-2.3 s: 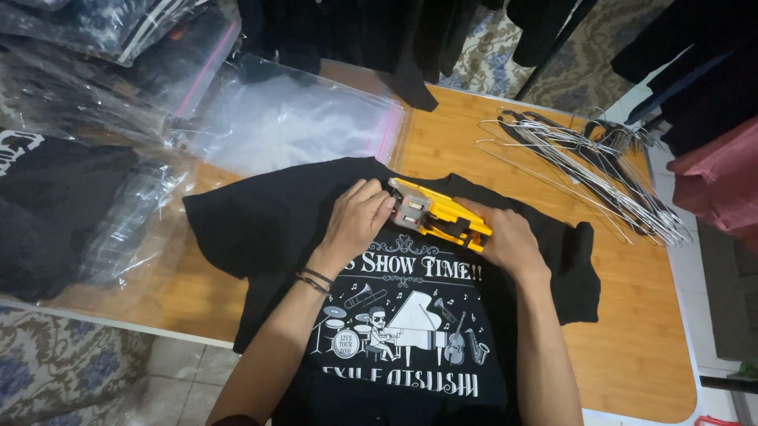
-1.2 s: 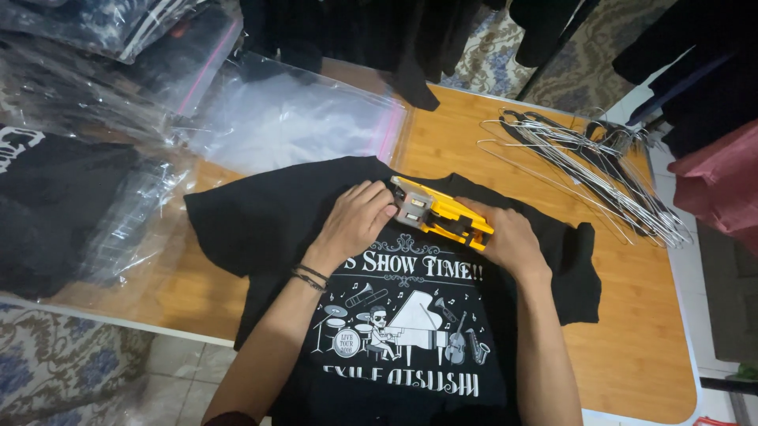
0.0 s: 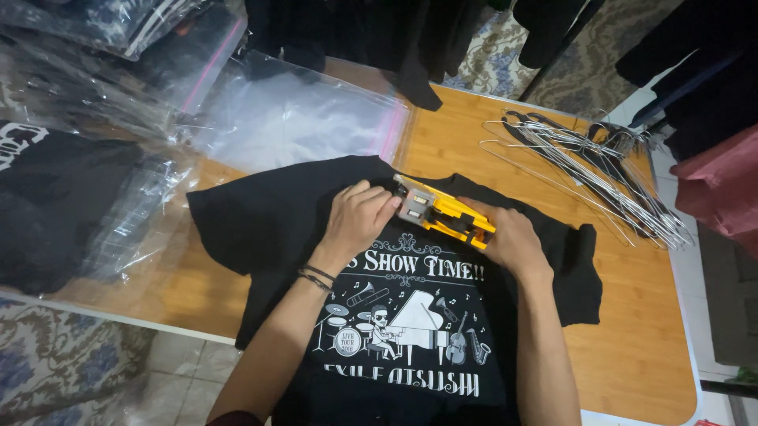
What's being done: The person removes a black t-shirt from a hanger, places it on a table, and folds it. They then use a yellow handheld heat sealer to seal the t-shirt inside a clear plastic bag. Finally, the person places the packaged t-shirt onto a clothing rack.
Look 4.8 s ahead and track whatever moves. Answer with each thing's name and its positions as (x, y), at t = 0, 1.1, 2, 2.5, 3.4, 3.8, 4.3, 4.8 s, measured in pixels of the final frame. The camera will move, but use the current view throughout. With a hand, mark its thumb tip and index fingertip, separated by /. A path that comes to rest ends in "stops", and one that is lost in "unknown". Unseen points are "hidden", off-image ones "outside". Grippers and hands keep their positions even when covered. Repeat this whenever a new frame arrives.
yellow price label gun: (445, 212) (443, 213) (442, 212) (510, 182) (463, 243) (443, 233) (432, 219) (425, 214)
left hand: (397, 199)/(383, 206) (400, 200)/(385, 208) (386, 192)/(385, 195) (398, 211)/(404, 190) (396, 214)/(403, 201) (398, 212)/(401, 192) (401, 216)/(393, 180) (406, 217)/(391, 169)
right hand: (472, 236)/(459, 197) (473, 238)/(457, 196) (470, 238)/(460, 198) (500, 227)/(504, 215) (480, 298)/(473, 275) (453, 284)/(448, 259) (436, 267)/(434, 247) (426, 261)/(430, 250)

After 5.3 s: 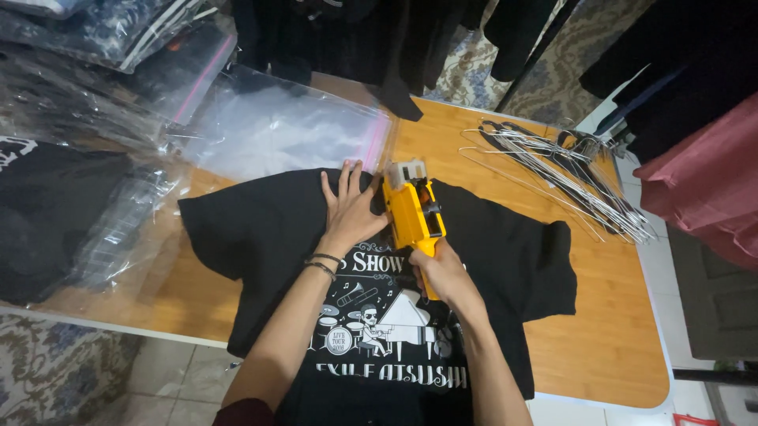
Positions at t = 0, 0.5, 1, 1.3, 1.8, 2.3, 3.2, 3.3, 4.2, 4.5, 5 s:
yellow price label gun: (413, 213) (415, 212) (431, 198) (439, 163) (435, 129) stops
left hand: (391, 216)/(377, 174) (389, 217)/(379, 180) (385, 201)/(381, 180) (388, 201)/(383, 181) (389, 204)/(384, 181) (387, 196)/(386, 190) stops
right hand: (414, 255)/(418, 248) (413, 259)/(419, 243) (436, 244)/(463, 210) (438, 202)/(469, 172) (426, 163)/(457, 138) (426, 165)/(458, 132) (440, 176)/(452, 157) (440, 175)/(451, 156) (569, 166)/(574, 171) (561, 170)/(568, 170) (582, 164)/(583, 166)

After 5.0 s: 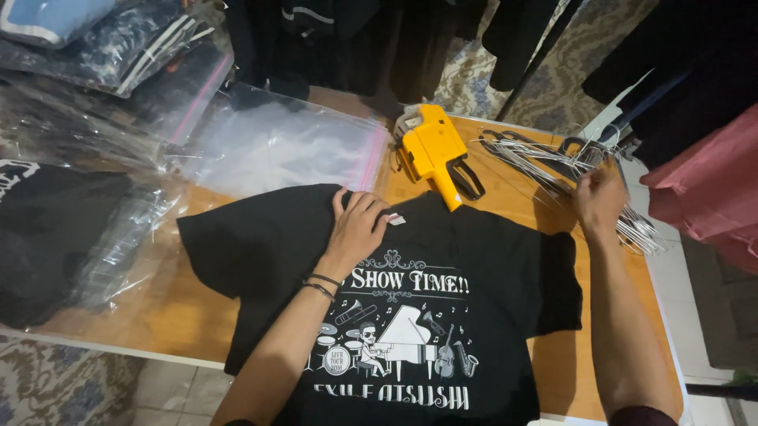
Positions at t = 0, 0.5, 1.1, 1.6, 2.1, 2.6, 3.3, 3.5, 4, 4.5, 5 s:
silver wire hanger: (578, 178) (565, 185) (584, 203) (470, 181) (389, 203) (426, 194) (434, 204) (434, 205) (442, 219) (430, 199) (402, 215)
left hand: (385, 218)/(387, 211) (384, 220)/(383, 214) (378, 230)/(381, 221) (371, 235)/(375, 233) (353, 231)/(361, 224) (341, 216)/(342, 208) (314, 201)/(323, 198) (316, 202)/(323, 199) (323, 208)/(323, 208) (335, 206)/(333, 198) (358, 207)/(352, 202)
right hand: (585, 178)/(585, 179) (557, 181)/(571, 190) (603, 193)/(599, 204) (522, 136)/(508, 154) (406, 187)/(410, 204) (437, 189)/(445, 204) (455, 205)/(449, 210) (452, 206)/(447, 210) (459, 219)/(459, 225) (443, 198)/(440, 200) (406, 213)/(403, 216)

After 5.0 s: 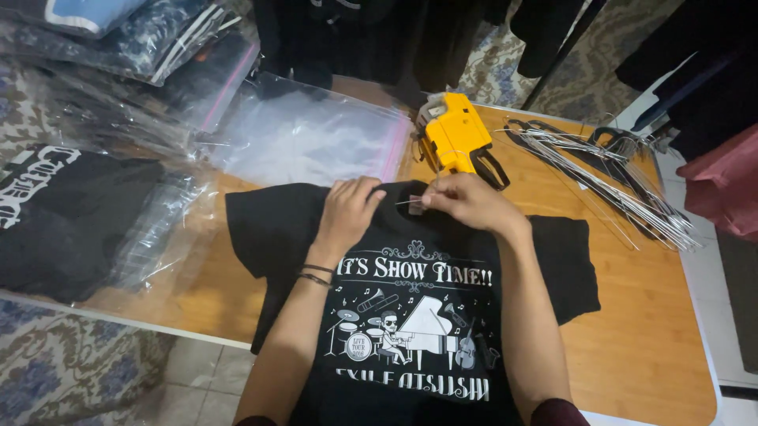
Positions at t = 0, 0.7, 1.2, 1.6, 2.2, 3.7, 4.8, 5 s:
black 'It's Show Time' t-shirt: (412, 301) (412, 298) (415, 299) (413, 293) (426, 292) (456, 259) (558, 70) hidden
silver wire hanger: (426, 199) (445, 169) (423, 149) (422, 138) (481, 76) (584, 26) outside hidden
left hand: (382, 191)/(376, 186) (360, 177)/(355, 174) (355, 173)/(352, 171) (349, 164)/(345, 163) (323, 160)/(306, 122) (375, 228)/(386, 185) outside unknown
right hand: (430, 197)/(427, 200) (459, 163)/(456, 175) (463, 184)/(468, 161) (481, 172)/(499, 178) (573, 128)/(579, 137) (626, 93)/(624, 108) outside outside

